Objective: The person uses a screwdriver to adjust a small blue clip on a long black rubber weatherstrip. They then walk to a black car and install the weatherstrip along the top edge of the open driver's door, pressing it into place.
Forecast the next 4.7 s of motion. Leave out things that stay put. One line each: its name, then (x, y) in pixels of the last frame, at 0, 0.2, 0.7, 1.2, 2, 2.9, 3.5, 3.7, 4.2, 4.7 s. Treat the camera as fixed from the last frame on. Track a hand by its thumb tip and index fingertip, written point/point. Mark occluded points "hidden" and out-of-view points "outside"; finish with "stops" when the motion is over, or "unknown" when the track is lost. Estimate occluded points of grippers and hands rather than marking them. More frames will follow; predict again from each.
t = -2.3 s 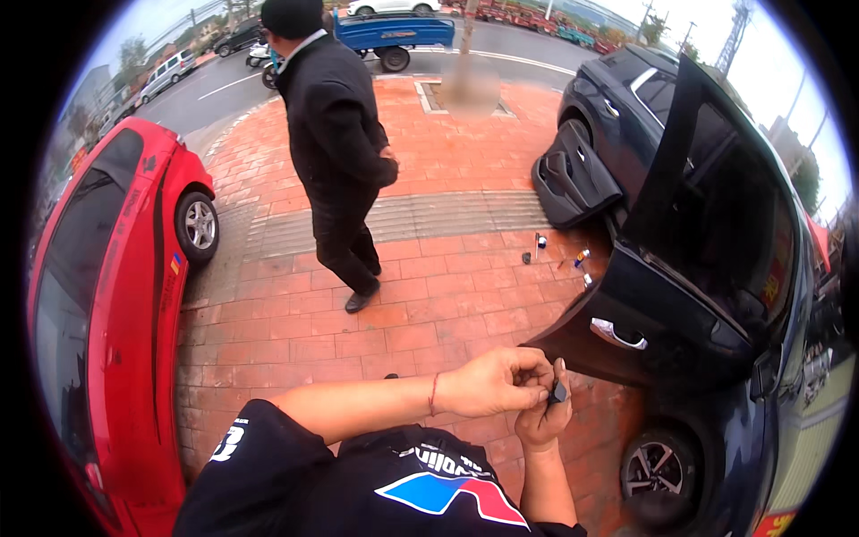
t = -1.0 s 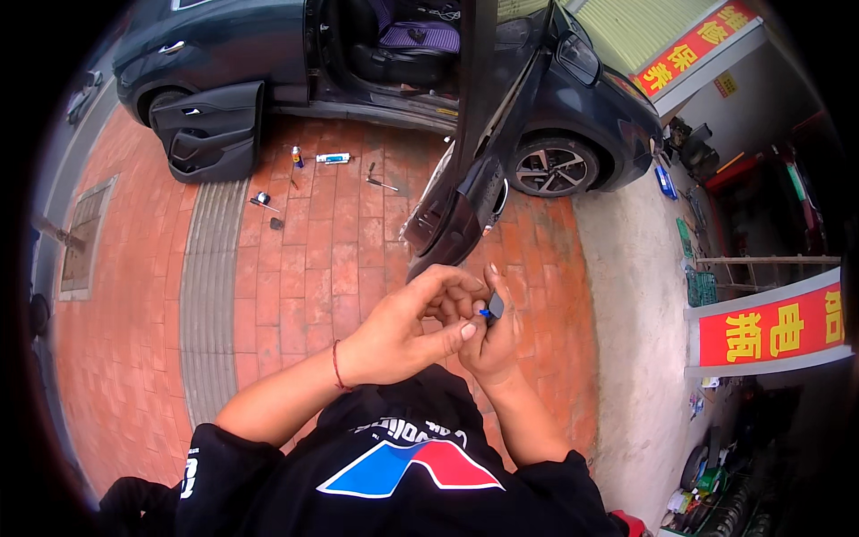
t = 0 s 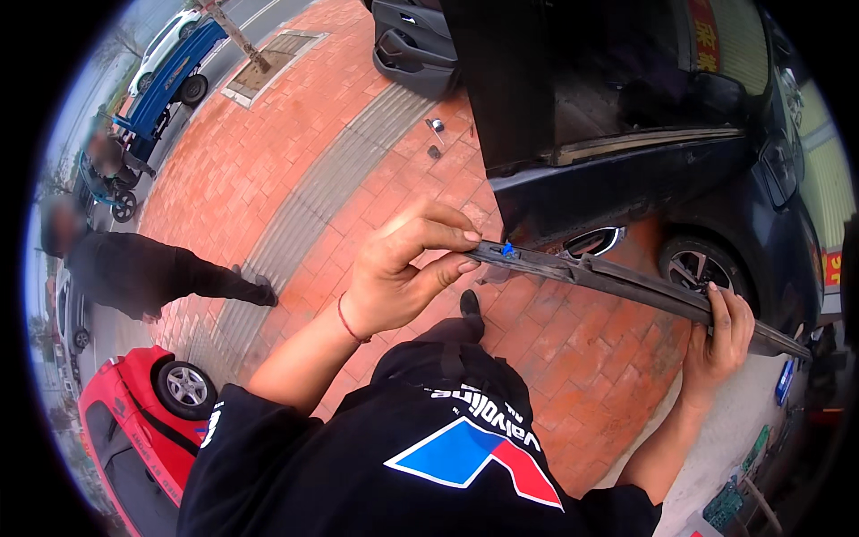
long black rubber weatherstrip with blue clip: (638, 289) (651, 227) (645, 174) (671, 185) (668, 257) (662, 314) (704, 376) (751, 420) (764, 462) (736, 479)
left hand: (473, 267)/(469, 242) (487, 228)/(482, 204) (522, 219)/(513, 197) (542, 231)/(553, 204) (562, 239)/(569, 217) (618, 270)/(602, 229) (766, 327)/(773, 314) (793, 359)/(800, 344) (776, 450)/(785, 444) (772, 451)/(776, 446)
right hand: (707, 311)/(717, 285) (724, 254)/(729, 227) (706, 183)/(702, 158) (715, 177)/(727, 164) (704, 265)/(718, 268) (644, 329)/(659, 314) (654, 380)/(666, 381) (731, 396)/(744, 390) (781, 427)/(778, 430) (760, 475)/(763, 470)

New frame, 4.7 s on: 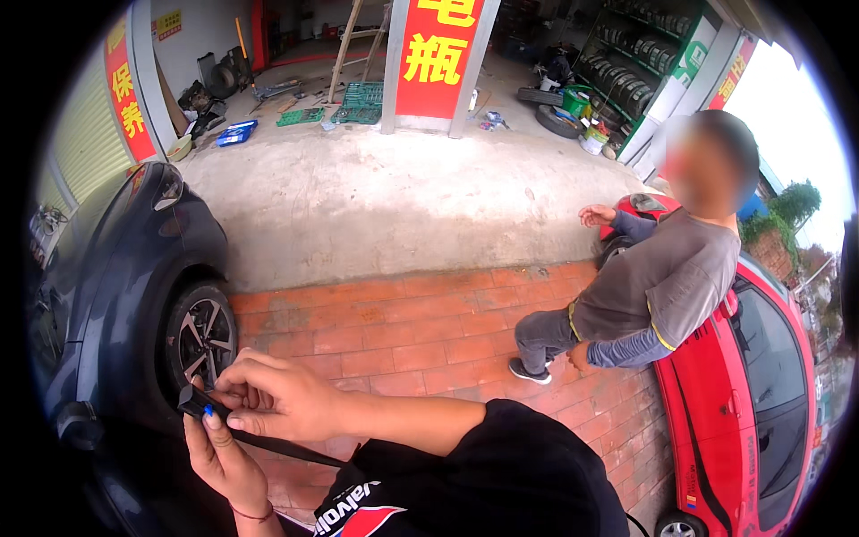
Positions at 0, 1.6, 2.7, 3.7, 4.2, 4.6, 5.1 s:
long black rubber weatherstrip with blue clip: (279, 446) (182, 334) (193, 433) outside outside outside hidden
left hand: (207, 413)/(197, 380) (123, 299)/(126, 303) (125, 463)/(121, 442) unknown
right hand: (236, 424)/(228, 391) (150, 314)/(143, 319) (158, 432)/(185, 456) (173, 518)/outside outside unknown

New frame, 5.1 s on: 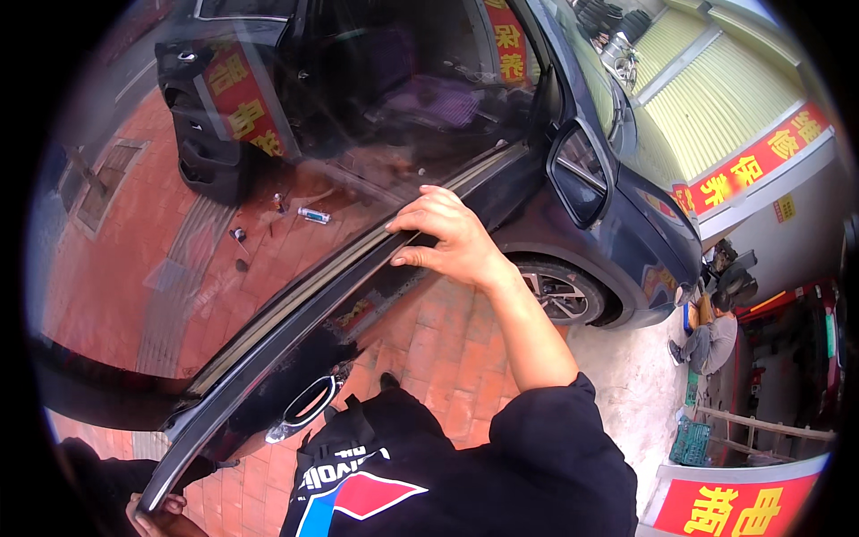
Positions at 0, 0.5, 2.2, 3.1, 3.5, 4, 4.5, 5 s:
long black rubber weatherstrip with blue clip: (326, 295) (355, 259) (401, 221) (391, 223) (393, 210) (372, 227) (376, 234) (378, 241)
left hand: (136, 513)/(133, 489) (131, 490)/(129, 500) unknown
right hand: (398, 264)/(395, 228) (401, 252)/(403, 215) (476, 166)/(472, 165) (482, 159)/(477, 163) (479, 158)/(463, 163) (449, 158)/(455, 171) (472, 161)/(493, 172) (486, 159)/(501, 170)

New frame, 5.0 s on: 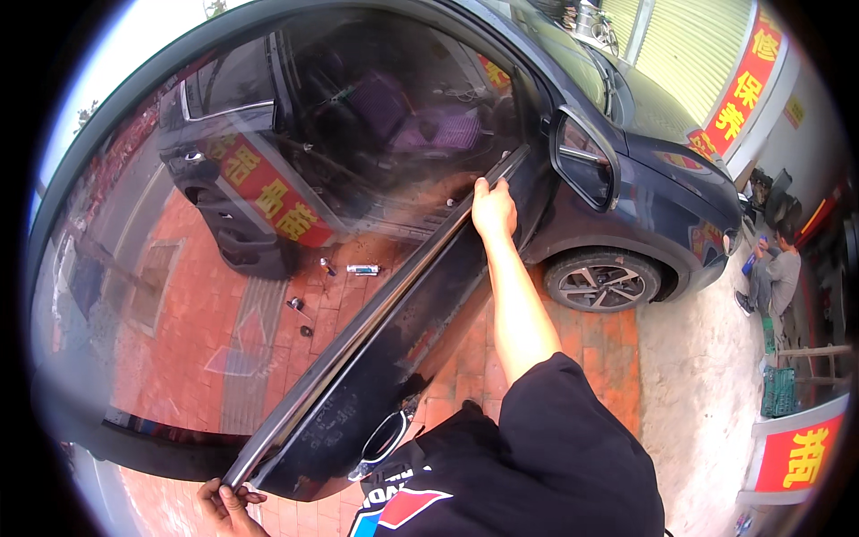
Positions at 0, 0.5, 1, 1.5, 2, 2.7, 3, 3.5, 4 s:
long black rubber weatherstrip with blue clip: (396, 286) (361, 358) (333, 416) (363, 431) (376, 454) (392, 473) (390, 475) (384, 469) (369, 440)
left hand: (219, 488)/(218, 480) (248, 485)/(230, 482) (270, 483)/(242, 478) (271, 499)/(241, 483) (267, 495)/(251, 485) (270, 501)/(256, 493) (269, 501)/(253, 491) stops
right hand: (481, 178)/(501, 183) (484, 191)/(485, 190) (309, 433)/(294, 414) (300, 466)/(279, 443) (300, 471)/(291, 453) (317, 478)/(302, 453) (318, 477)/(296, 456) (296, 484)/(290, 471) (288, 480)/(271, 467)

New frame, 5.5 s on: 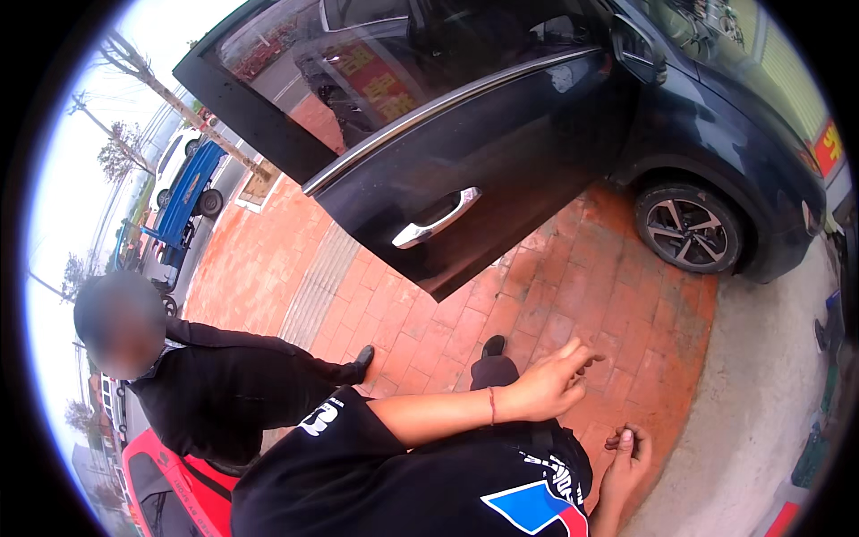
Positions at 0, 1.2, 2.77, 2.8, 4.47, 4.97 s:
left hand: (580, 383)/(601, 357) (721, 521)/(720, 515) unknown

